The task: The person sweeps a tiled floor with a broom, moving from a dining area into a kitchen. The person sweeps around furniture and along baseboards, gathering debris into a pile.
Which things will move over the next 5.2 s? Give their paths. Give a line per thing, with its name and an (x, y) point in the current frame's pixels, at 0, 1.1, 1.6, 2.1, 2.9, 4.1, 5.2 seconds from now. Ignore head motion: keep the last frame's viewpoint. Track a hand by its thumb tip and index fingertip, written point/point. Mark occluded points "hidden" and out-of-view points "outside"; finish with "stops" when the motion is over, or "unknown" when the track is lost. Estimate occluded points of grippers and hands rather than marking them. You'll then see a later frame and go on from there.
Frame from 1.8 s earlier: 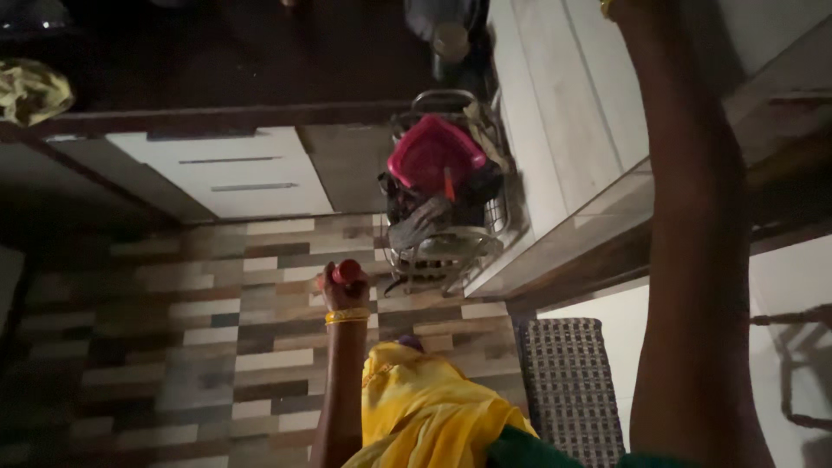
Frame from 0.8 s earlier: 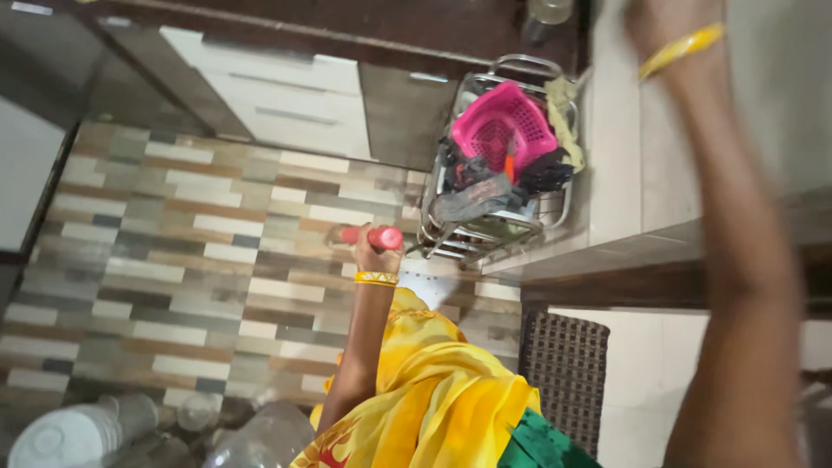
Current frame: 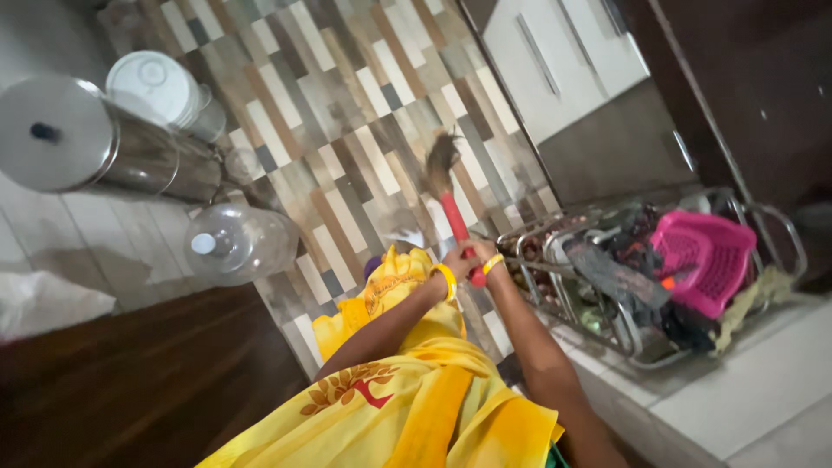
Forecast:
grass broom with red handle: (450, 204) (395, 147) (333, 84) (338, 81) (318, 60) outside outside
left hand: (483, 257)/(477, 250) (436, 184)/(431, 176) (380, 137)/(379, 132) (363, 93)/(364, 95) (382, 49)/(378, 54) (365, 23)/(366, 28) outside
right hand: (459, 239)/(459, 244) (449, 207)/(447, 196) (405, 147)/(404, 142) (408, 110)/(405, 108) (395, 58)/(397, 56) outside outside

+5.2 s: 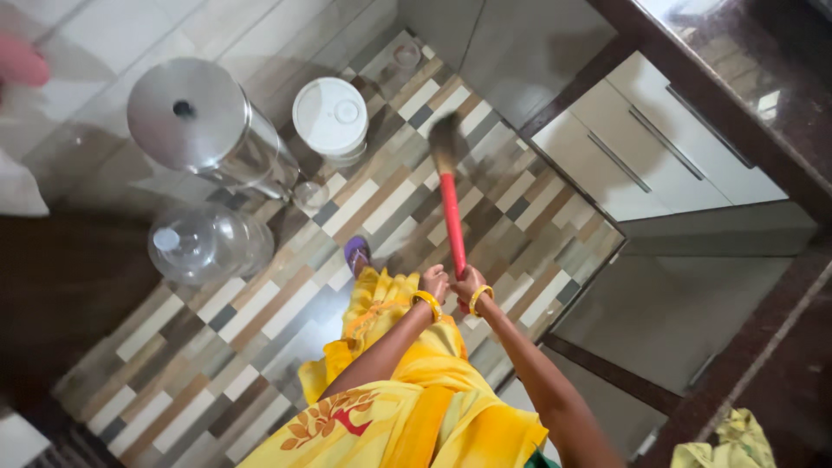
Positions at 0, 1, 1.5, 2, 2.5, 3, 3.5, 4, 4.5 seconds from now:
grass broom with red handle: (449, 186) (457, 149) (447, 108) (534, 185) (536, 167) (557, 163) (609, 163) (632, 144) (634, 135)
left hand: (447, 269)/(444, 260) (407, 209)/(409, 206) (422, 210)/(424, 206) (481, 226)/(481, 224) (461, 167)/(465, 169) (472, 151)/(473, 155) (550, 139)/(549, 140) (569, 100)/(561, 109) (564, 90)/(557, 96)
right hand: (451, 281)/(457, 277) (421, 225)/(426, 226) (438, 184)/(443, 184) (493, 237)/(497, 242) (462, 183)/(462, 188) (476, 159)/(477, 164) (548, 141)/(545, 145) (568, 119)/(568, 123) (562, 94)/(561, 101)

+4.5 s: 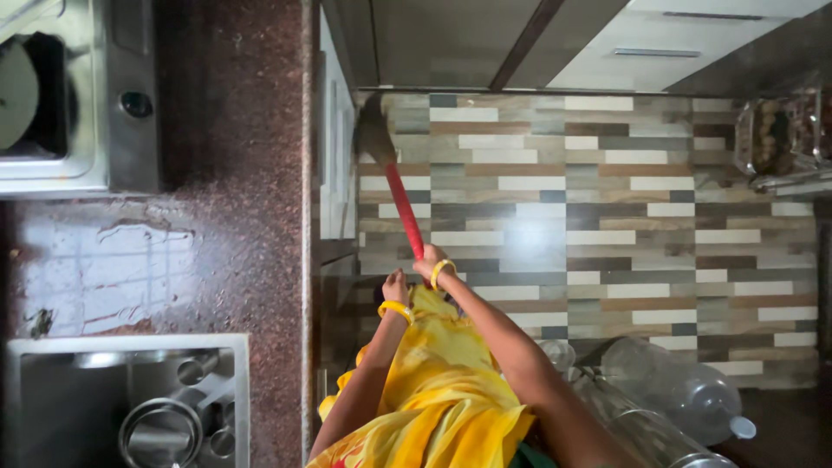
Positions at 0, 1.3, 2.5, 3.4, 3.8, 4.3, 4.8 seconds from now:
grass broom with red handle: (393, 173) (557, 218) (556, 294) (559, 354) (595, 332) (536, 248) (436, 227)
left hand: (402, 262)/(404, 262) (512, 278)/(513, 280) (486, 349)/(483, 335) (520, 372)/(517, 361) (520, 376)/(518, 373) (499, 342)/(495, 325) (454, 305)/(445, 288)
right hand: (415, 261)/(418, 256) (529, 280)/(533, 284) (518, 371)/(520, 366) (607, 428)/(612, 429) (602, 420)/(604, 415) (520, 361)/(530, 349) (450, 311)/(454, 305)

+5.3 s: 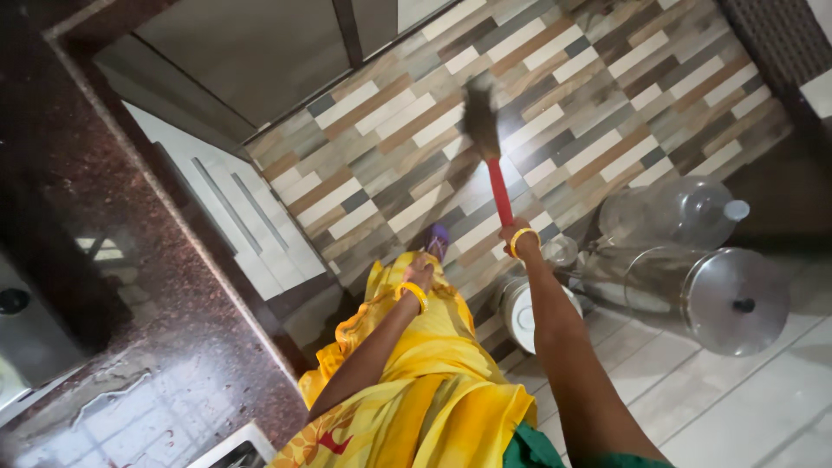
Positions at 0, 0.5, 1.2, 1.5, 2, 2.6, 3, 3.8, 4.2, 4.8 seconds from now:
grass broom with red handle: (495, 168) (494, 144) (334, 160) (351, 141) (486, 104) (454, 119) (387, 132) (539, 116) (508, 122) (425, 100)
left hand: (434, 258)/(430, 251) (468, 208)/(468, 207) (411, 183)/(403, 184) (395, 185)/(393, 187) (413, 194)/(412, 194) (428, 197)/(425, 195) (446, 190)/(437, 182) (466, 189)/(466, 187) (479, 183)/(477, 183) (433, 144)/(433, 151)
right hand: (496, 231)/(499, 231) (492, 196)/(493, 200) (442, 210)/(432, 201) (425, 197)/(422, 192) (463, 166)/(466, 167) (450, 206)/(455, 208) (462, 216)/(456, 207) (519, 199)/(524, 197) (494, 187)/(498, 193) (479, 187)/(478, 175)

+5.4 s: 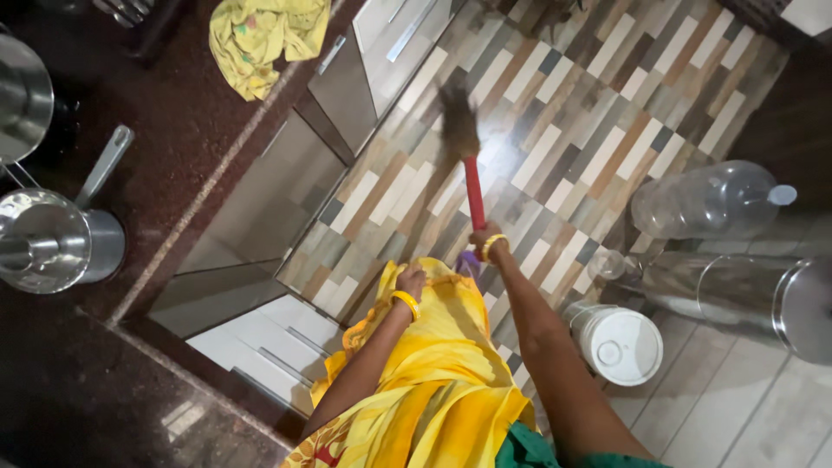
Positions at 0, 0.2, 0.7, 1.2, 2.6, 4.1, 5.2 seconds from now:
grass broom with red handle: (471, 165) (470, 139) (478, 106) (529, 92) (463, 67) outside (491, 8)
left hand: (425, 266)/(426, 265) (430, 249)/(428, 256) (464, 204)/(467, 205) (490, 187)/(486, 190) (410, 139)/(410, 136) (433, 81)/(433, 84) (428, 108)/(424, 106)
right hand: (469, 236)/(474, 231) (450, 229)/(454, 229) (478, 185)/(481, 182) (500, 187)/(505, 184) (411, 139)/(414, 145) (442, 65)/(450, 65) (437, 86)/(441, 85)

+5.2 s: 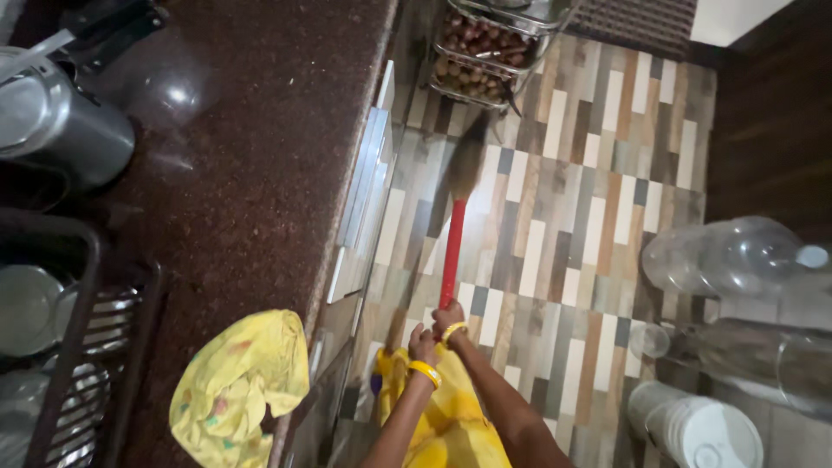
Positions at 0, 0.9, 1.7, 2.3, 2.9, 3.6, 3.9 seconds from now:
grass broom with red handle: (459, 208) (438, 263) (471, 171) (450, 112) (461, 101) (451, 105) (451, 108)
yellow cleaning cloth: (241, 386) (247, 386) (288, 275) (275, 155) (295, 122) (334, 124) (377, 73)
left hand: (429, 323)/(422, 315) (305, 367)/(252, 339) (299, 228)/(279, 216) (266, 99)/(228, 77) (350, 93)/(334, 55) (352, 96)/(338, 73) (397, 45)/(388, 14)
right hand: (435, 310)/(438, 304) (432, 299)/(436, 297) (477, 183)/(475, 187) (441, 96)/(439, 102) (455, 87)/(456, 92) (448, 91)/(443, 92) (447, 94)/(444, 93)

